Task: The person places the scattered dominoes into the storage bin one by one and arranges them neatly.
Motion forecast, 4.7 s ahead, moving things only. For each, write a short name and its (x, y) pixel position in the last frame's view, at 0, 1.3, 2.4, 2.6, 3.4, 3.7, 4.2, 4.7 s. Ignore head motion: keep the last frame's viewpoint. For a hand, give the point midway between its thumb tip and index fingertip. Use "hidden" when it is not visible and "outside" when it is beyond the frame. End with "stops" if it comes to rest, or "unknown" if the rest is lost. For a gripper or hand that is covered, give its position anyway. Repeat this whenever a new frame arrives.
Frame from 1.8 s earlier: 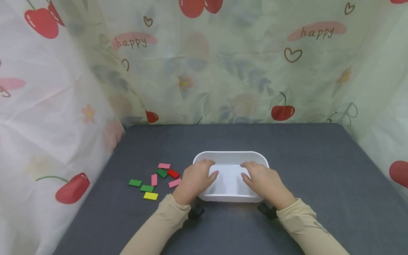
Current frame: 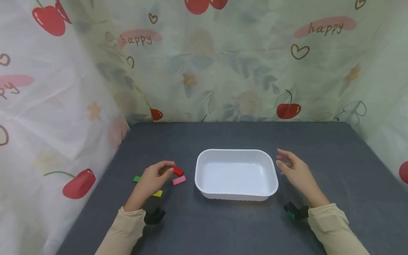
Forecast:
pink domino: (158, 177) (158, 177) (158, 177) (159, 177) (159, 177) (160, 176) (160, 175) (167, 163)
left hand: (176, 166) (158, 171) (161, 176) (161, 176) (161, 175) (161, 175) (161, 175) (170, 163)
right hand: (274, 154) (270, 163) stops

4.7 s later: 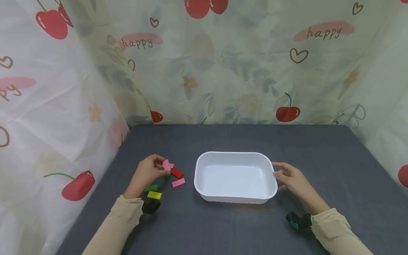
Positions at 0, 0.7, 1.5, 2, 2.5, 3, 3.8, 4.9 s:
pink domino: (166, 165) (209, 162) (235, 174) (233, 177) (232, 180) (231, 181) (231, 181) (258, 180)
left hand: (169, 165) (209, 162) (235, 174) (233, 177) (231, 179) (231, 180) (227, 182) (253, 181)

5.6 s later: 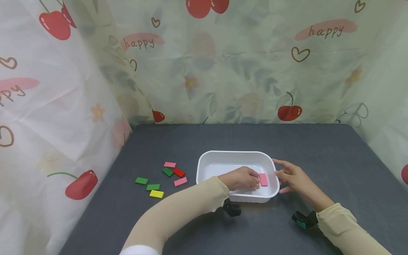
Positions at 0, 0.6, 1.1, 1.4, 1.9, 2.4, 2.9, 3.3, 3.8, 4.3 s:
pink domino: (180, 182) (180, 182) (180, 182) (180, 182) (180, 182) (183, 182) (186, 183) (186, 182) (186, 182) (185, 171)
left hand: (257, 180) (224, 151) (174, 149) (167, 158) (173, 173) (178, 179) (183, 181) (187, 181) (187, 181) (187, 171)

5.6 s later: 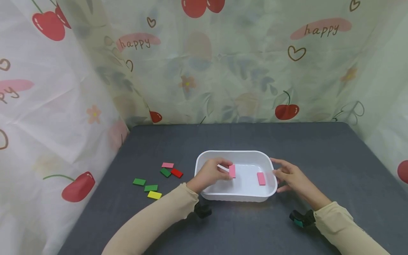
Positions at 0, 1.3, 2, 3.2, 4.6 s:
pink domino: (232, 171) (230, 178) (230, 177) (240, 178) (255, 179)
left hand: (232, 171) (229, 177) (229, 176) (236, 179) (251, 180)

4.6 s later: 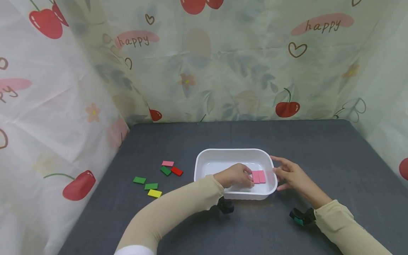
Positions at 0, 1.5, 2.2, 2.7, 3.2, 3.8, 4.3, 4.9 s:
pink domino: (168, 164) (168, 164) (168, 163) (170, 161) (171, 161) (177, 148) (211, 150) (230, 173)
left hand: (251, 178) (173, 139) (169, 161) (171, 159) (171, 160) (178, 148) (210, 149) (230, 171)

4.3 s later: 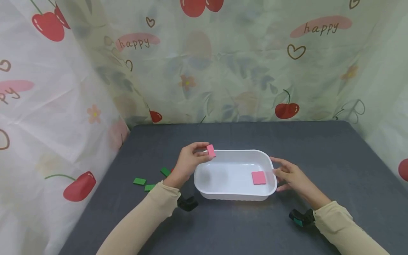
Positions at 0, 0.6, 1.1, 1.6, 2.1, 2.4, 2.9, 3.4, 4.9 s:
pink domino: (211, 151) (230, 174) (229, 178) (229, 178) (229, 177) (229, 177) (229, 177) (236, 178) (250, 178)
left hand: (210, 150) (230, 172) (229, 176) (227, 177) (227, 176) (227, 175) (224, 176) (232, 178) (245, 178)

